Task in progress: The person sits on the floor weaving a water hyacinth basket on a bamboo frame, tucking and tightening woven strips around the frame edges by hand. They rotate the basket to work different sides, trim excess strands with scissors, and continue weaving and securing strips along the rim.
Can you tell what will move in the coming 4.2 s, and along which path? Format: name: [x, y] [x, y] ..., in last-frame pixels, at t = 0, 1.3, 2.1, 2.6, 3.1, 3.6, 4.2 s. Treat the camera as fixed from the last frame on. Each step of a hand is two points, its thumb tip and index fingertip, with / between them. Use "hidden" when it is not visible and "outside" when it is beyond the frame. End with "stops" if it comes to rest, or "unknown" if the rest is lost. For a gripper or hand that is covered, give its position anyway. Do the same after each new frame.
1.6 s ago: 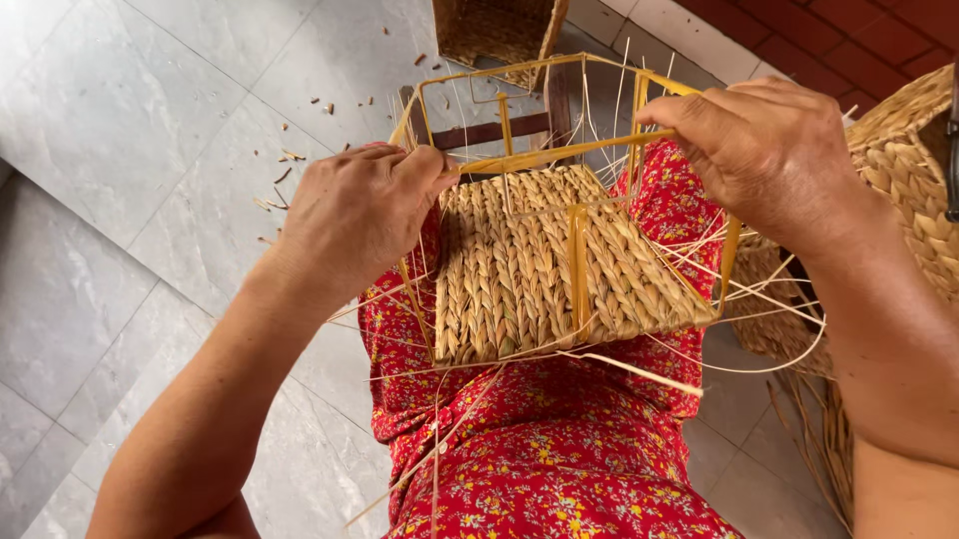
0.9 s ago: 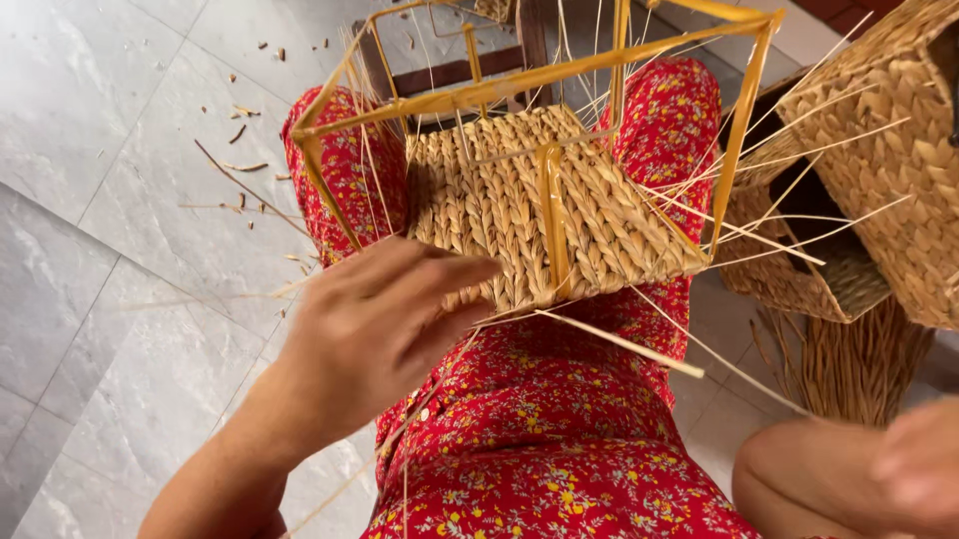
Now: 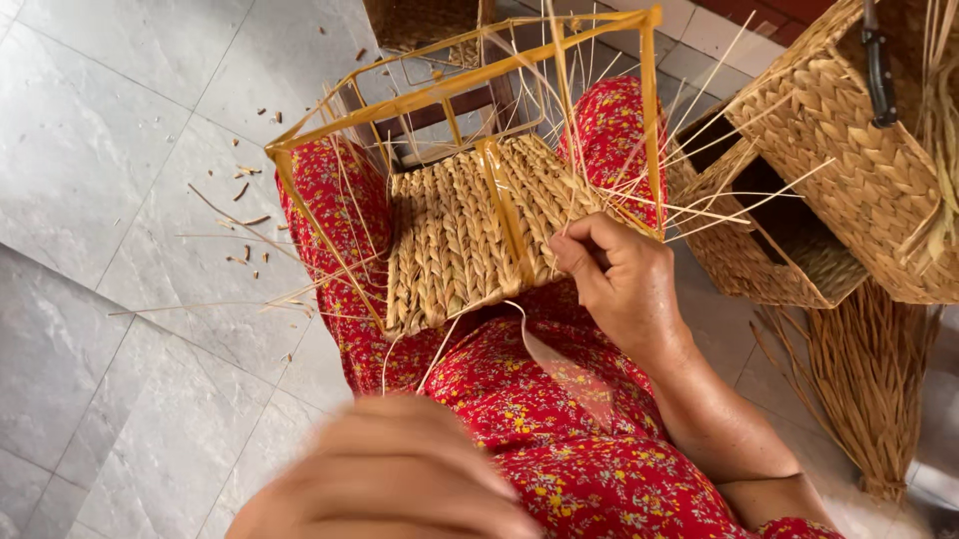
partly woven basket on yellow frame: [477, 202] [502, 177] [493, 181] [494, 177] [488, 180] [487, 186] [482, 188]
left hand: outside/[517, 515] [608, 221]/[617, 203] [613, 260]/[604, 259] [606, 263]/[598, 258] [593, 270]/[583, 259] [585, 267]/[578, 266] [638, 315]/[652, 275]
right hand: [557, 243]/[563, 245] [672, 207]/[680, 211] [739, 194]/[726, 203] [756, 191]/[745, 204] [707, 207]/[708, 210] [687, 227]/[688, 232] [676, 227]/[676, 230]

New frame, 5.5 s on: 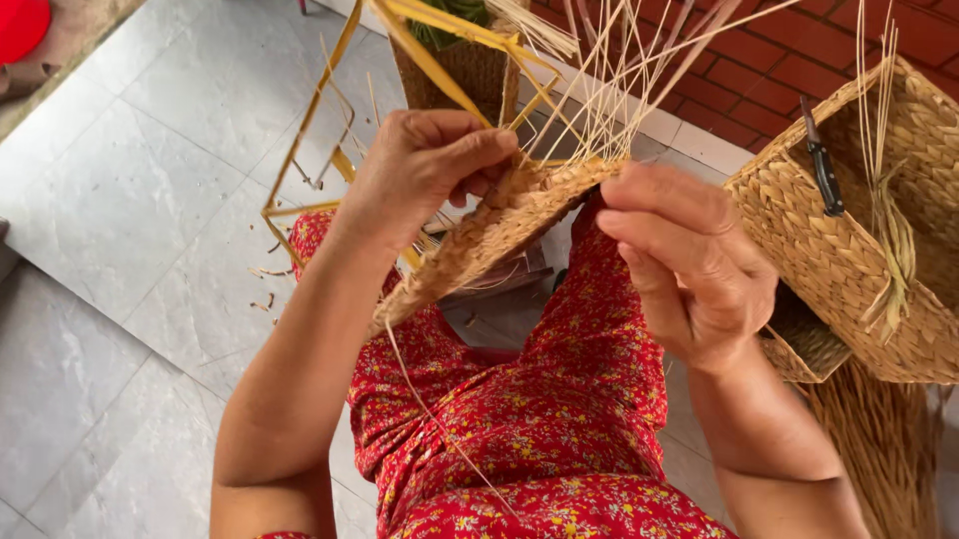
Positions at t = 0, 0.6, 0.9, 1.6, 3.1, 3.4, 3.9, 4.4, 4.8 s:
partly woven basket on yellow frame: [465, 195] [447, 190] [466, 173] [478, 169] [474, 170] stops
left hand: [509, 133]/[506, 164] [582, 189]/[578, 184] [589, 204]/[579, 189] [599, 204]/[579, 191] [585, 202]/[581, 192] [590, 202]/[584, 192] [584, 197]/[584, 188] [581, 199]/[583, 192] [578, 202]/[581, 191]
right hand: [621, 232]/[616, 215] [597, 213]/[608, 202] [637, 191]/[652, 191] [625, 200]/[638, 194] [628, 202]/[640, 201] [626, 201]/[637, 196] [618, 200]/[630, 196] stops

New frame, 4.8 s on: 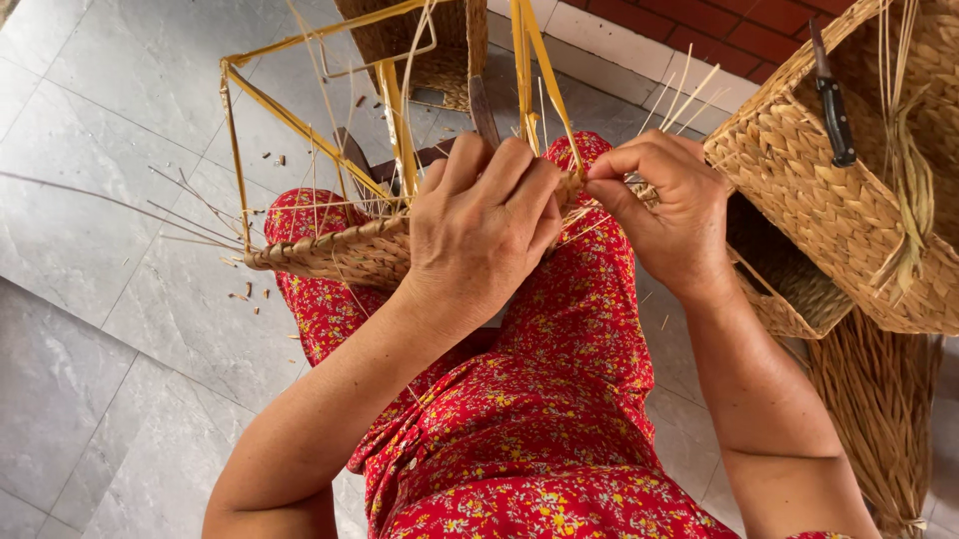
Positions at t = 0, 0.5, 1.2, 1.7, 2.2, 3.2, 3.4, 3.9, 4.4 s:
left hand: [539, 193]/[539, 183] [536, 188]/[534, 183] [541, 188]/[539, 183] [541, 186]/[542, 184] [537, 186]/[534, 188] [550, 177]/[545, 170] [550, 178]/[536, 180] [542, 171]/[537, 176] [563, 166]/[529, 159]
right hand: [586, 187]/[602, 178] [586, 182]/[599, 174] [610, 180]/[622, 171] [586, 187]/[603, 180] [562, 192]/[556, 162] [589, 180]/[597, 174] [583, 176]/[595, 166] [578, 174]/[572, 151] [575, 178]/[567, 150]

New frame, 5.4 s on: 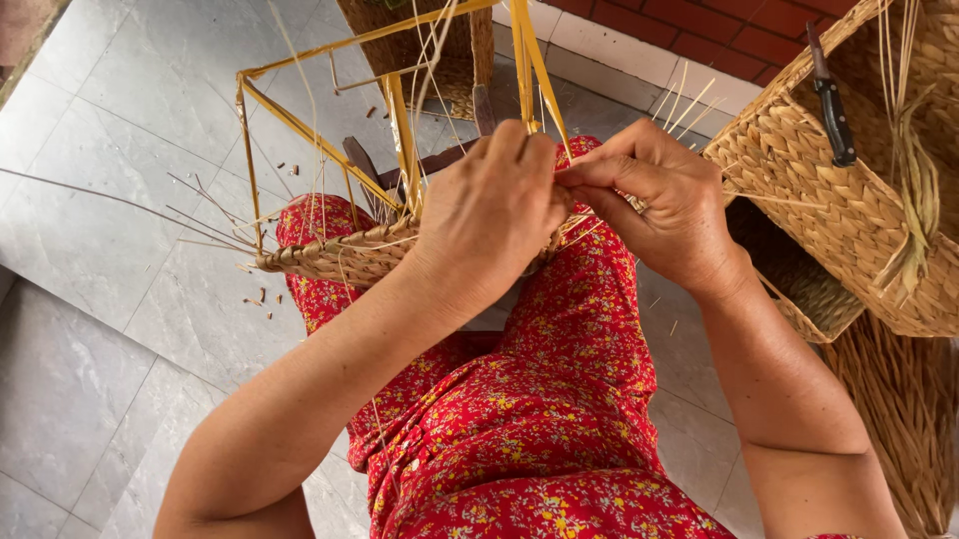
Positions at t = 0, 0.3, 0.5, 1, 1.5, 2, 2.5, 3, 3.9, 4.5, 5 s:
left hand: [556, 190]/[531, 166] [540, 196]/[525, 189] [546, 186]/[526, 177] [543, 180]/[526, 171] [540, 172]/[530, 165] [480, 233]/[455, 198] [447, 186]/[433, 182] [496, 187]/[497, 152] [506, 136]/[494, 129] [520, 168]/[505, 153] [499, 111]/[496, 110]
right hand: [573, 192]/[566, 172] [575, 193]/[565, 177] [575, 190]/[568, 173] [570, 189]/[562, 173] [571, 186]/[563, 160] [587, 162]/[592, 160] [770, 111]/[758, 138] [866, 124]/[848, 142] [864, 107]/[846, 122] [923, 51]/[898, 73] unknown

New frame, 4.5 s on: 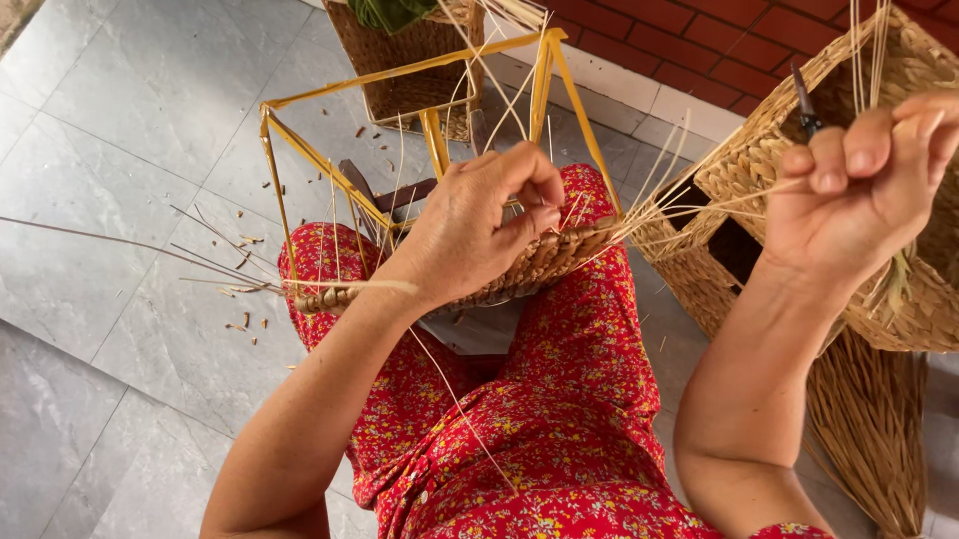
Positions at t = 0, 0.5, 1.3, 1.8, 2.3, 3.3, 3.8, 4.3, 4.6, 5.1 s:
partly woven basket on yellow frame: [447, 192] [450, 189] [451, 194] [451, 194] [447, 187] [445, 213] [441, 210] [446, 205] [394, 184] [381, 125]
left hand: [559, 211]/[546, 197] [528, 151]/[526, 150] [502, 141]/[510, 140] [491, 132]/[506, 118] [563, 104]/[580, 112] outside outside [552, 229]/[567, 184] [458, 165]/[465, 149] [47, 173]/[38, 131]

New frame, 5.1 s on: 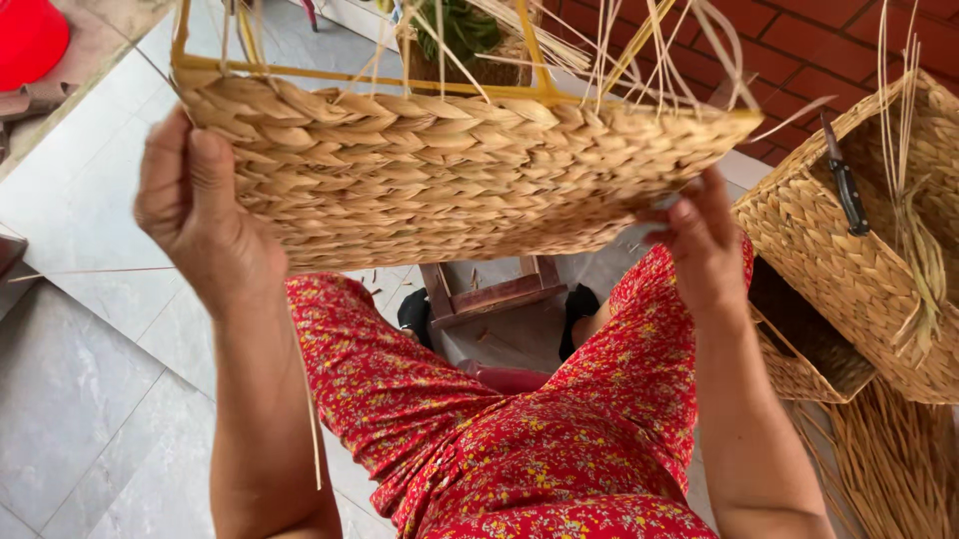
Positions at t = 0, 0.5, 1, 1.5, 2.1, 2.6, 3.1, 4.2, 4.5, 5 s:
partly woven basket on yellow frame: [457, 127] [507, 158] [509, 237] [508, 227] [513, 218] [507, 218] [494, 218] [509, 221] stops
left hand: [206, 134]/[202, 104] [322, 241]/[319, 237] [361, 312]/[350, 296] [386, 296]/[385, 282] [382, 257]/[375, 261] [396, 269]/[382, 260] [418, 280]/[424, 263] [425, 232]/[431, 231] stops
right hand: [682, 200]/[695, 154] [675, 217]/[682, 197] [635, 283]/[654, 253] [477, 316]/[469, 303] [392, 250]/[391, 221] [394, 228]/[390, 209] [492, 265]/[490, 250] [457, 210]/[454, 208] [446, 286]/[439, 275] [439, 220]/[449, 232]

